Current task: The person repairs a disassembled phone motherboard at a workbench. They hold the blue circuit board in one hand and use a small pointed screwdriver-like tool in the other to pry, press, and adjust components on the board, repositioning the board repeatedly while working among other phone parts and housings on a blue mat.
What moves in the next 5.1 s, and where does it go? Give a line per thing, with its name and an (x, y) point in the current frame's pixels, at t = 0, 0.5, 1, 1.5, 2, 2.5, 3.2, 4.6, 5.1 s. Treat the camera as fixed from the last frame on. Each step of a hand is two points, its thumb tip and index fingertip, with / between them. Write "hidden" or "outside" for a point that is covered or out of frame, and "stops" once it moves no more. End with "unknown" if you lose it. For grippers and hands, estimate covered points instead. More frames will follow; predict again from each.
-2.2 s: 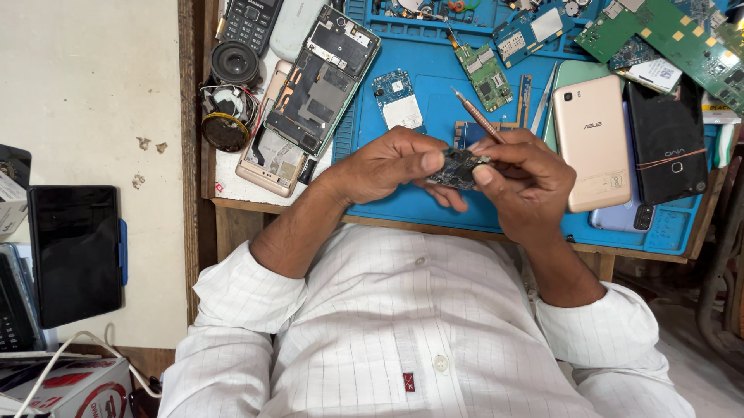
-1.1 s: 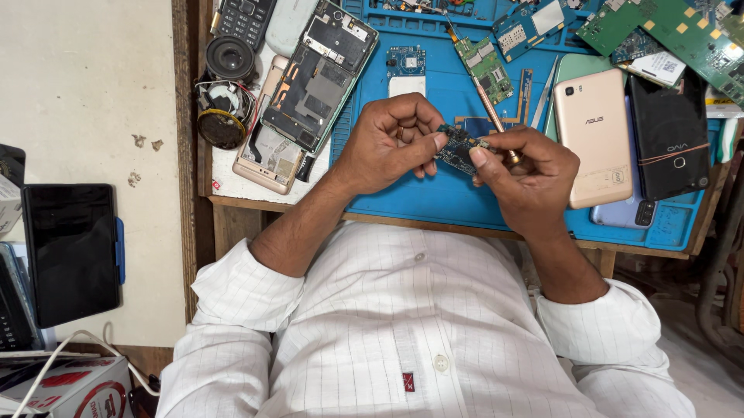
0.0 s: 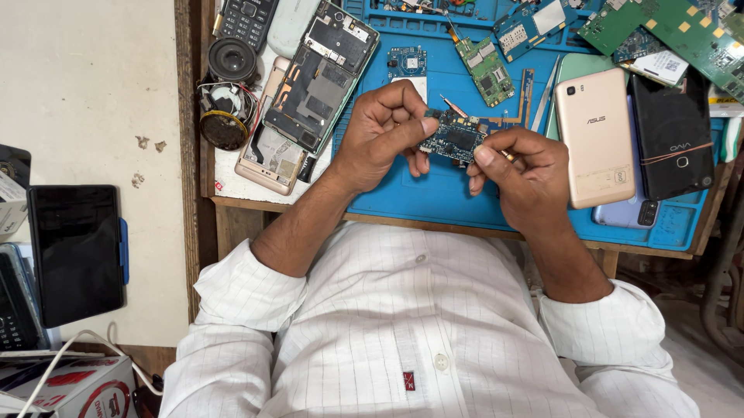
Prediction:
blue phone motherboard: (456, 137) (471, 135) (475, 135) (474, 133) (472, 127) (469, 122) stops
copper precision screwdriver: (477, 127) (487, 111) (504, 109) (511, 107) (510, 104) (511, 103) (510, 111) stops
left hand: (431, 123)/(420, 126) (455, 165)/(453, 93) (458, 167)/(455, 110) (458, 166)/(453, 112) (456, 159)/(451, 100) (455, 153)/(447, 93) (454, 156)/(447, 97) (451, 143)/(449, 84) (453, 144)/(454, 86)
right hand: (485, 151)/(480, 154) (515, 134)/(504, 142) (514, 135)/(508, 141) (515, 134)/(508, 140) (519, 132)/(504, 134) (517, 132)/(503, 132) (508, 138)/(505, 139) (503, 143)/(495, 130) (498, 148)/(503, 138)

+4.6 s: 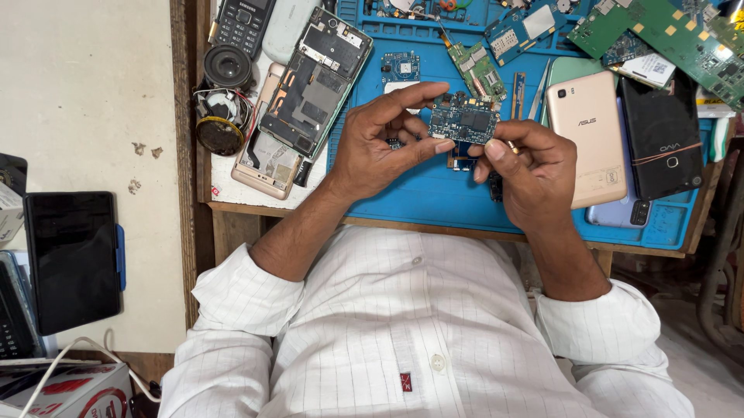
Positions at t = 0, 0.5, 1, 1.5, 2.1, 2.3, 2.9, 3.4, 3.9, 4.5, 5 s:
blue phone motherboard: (463, 120) (465, 124) (454, 129) (462, 126) (451, 131) (440, 147) (431, 148) (432, 159) (431, 162) (405, 135) (416, 135)
copper precision screwdriver: (494, 114) (498, 111) (497, 118) (509, 109) (500, 116) (493, 127) (466, 139) (462, 135) (458, 144) (496, 124) (499, 186)
left hand: (444, 146)/(441, 89) (447, 147)/(446, 91) (442, 144)/(437, 98) (446, 150)/(437, 101) (438, 142)/(427, 101) (437, 150)/(444, 115) (418, 122)/(458, 94) (429, 134)/(465, 118) (430, 129)/(469, 125) (389, 81)/(457, 103) (404, 86)/(462, 106)
right hand: (495, 146)/(488, 133) (490, 151)/(495, 141) (474, 163)/(486, 149) (490, 149)/(498, 136) (477, 153)/(486, 144) (468, 158)/(478, 154) (445, 184)/(461, 166) (445, 183)/(462, 164) (442, 176)/(450, 164) (478, 159)/(477, 144) (510, 197)/(498, 165)

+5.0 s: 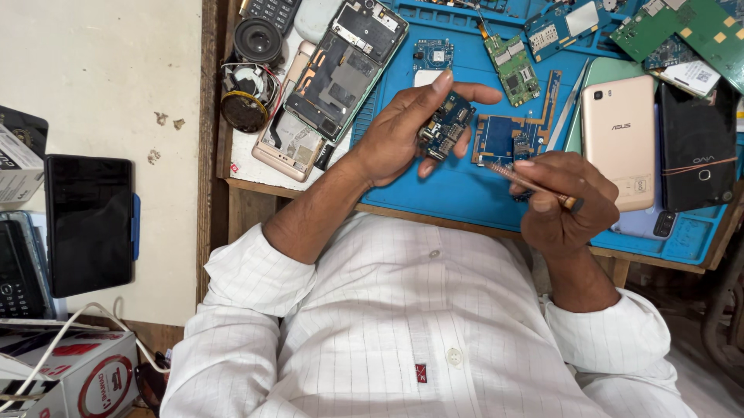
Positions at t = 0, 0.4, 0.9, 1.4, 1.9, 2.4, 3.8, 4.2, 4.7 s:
blue phone motherboard: (444, 125) (445, 132) (447, 135) (450, 145) (445, 154) (496, 132) (490, 132) stops
copper precision screwdriver: (525, 183) (490, 166) (489, 187) (476, 183) (551, 128) (535, 121) (529, 135) (527, 138) (522, 127)
left hand: (439, 74)/(494, 99) (444, 80)/(496, 110) (445, 82)/(494, 119) (457, 97)/(492, 141) (462, 104)/(508, 101) (454, 102)/(494, 98) (459, 120)/(469, 110) (459, 122)/(466, 113) (459, 119)/(465, 116)
right hand: (536, 196)/(525, 163) (490, 185)/(493, 161) (494, 194)/(489, 177) (476, 199)/(474, 178) (534, 159)/(526, 146) (523, 145)/(527, 141) (515, 142)/(516, 140) stops

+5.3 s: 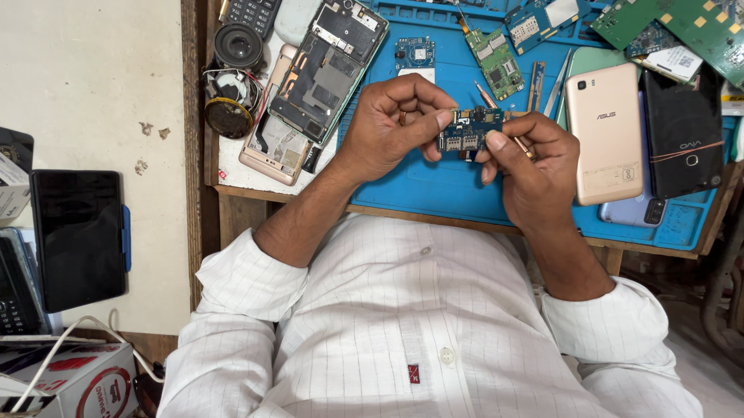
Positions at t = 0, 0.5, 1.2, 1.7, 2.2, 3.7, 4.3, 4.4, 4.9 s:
left hand: (444, 115)/(449, 112) (441, 114)/(455, 95) (443, 123)/(445, 114) (448, 123)/(455, 104) (460, 158)/(467, 96) (446, 128)/(458, 104) (451, 132)/(464, 111) stops
right hand: (498, 137)/(499, 135) (504, 130)/(501, 131) (494, 139)/(498, 139) (506, 131)/(503, 132) (511, 130)/(506, 133) (484, 136)/(490, 124) stops

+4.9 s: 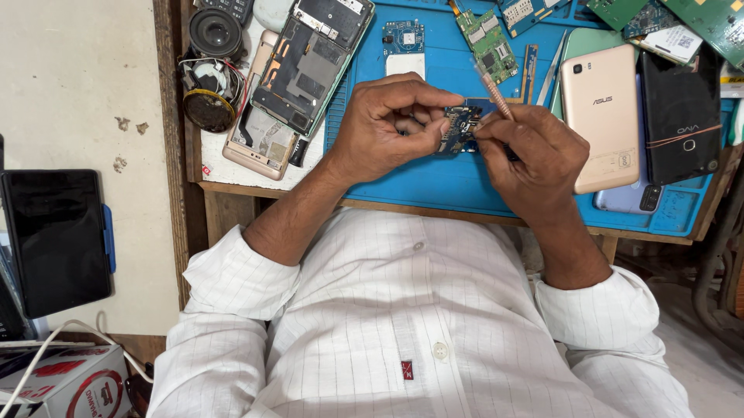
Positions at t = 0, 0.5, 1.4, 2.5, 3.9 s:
blue phone motherboard: (459, 128) (454, 129) (454, 126) (462, 111) (477, 103)
copper precision screwdriver: (499, 101) (501, 104) (508, 102) (495, 94) (517, 94)
left hand: (442, 126)/(457, 102) (440, 120)/(452, 98) (436, 111)/(445, 90) (433, 100)/(435, 78) (434, 100)/(450, 75)
right hand: (476, 127)/(486, 126) (477, 126)/(484, 120) (480, 126)/(488, 115) (490, 125)/(484, 122) (514, 110)/(508, 121)

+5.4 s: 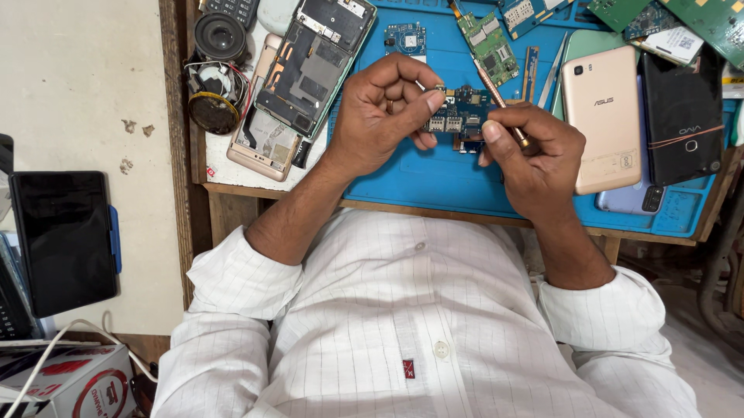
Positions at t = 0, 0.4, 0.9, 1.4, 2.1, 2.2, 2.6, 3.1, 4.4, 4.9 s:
blue phone motherboard: (457, 111) (457, 109) (463, 131) (449, 105) (452, 107) (451, 107) (453, 110) (452, 109) (445, 98) (445, 99)
copper precision screwdriver: (498, 100) (496, 98) (503, 98) (552, 93) (494, 138) (492, 139) (489, 135) (501, 129) (497, 152) (524, 137)
left hand: (436, 100)/(435, 91) (433, 96)/(433, 86) (458, 174)/(476, 83) (462, 151)/(460, 64) (462, 151)/(459, 64) (463, 150)/(458, 64) (462, 154)/(460, 68) (462, 153)/(458, 67) (460, 142)/(451, 55) (454, 148)/(446, 67)
right hand: (492, 126)/(486, 121) (480, 135)/(487, 119) (500, 118)/(492, 116) (531, 124)/(532, 95) (488, 153)/(498, 131) (485, 156)/(495, 134) (482, 154)/(490, 133) (500, 149)/(506, 125) (500, 162)/(498, 146) (538, 149)/(526, 130)

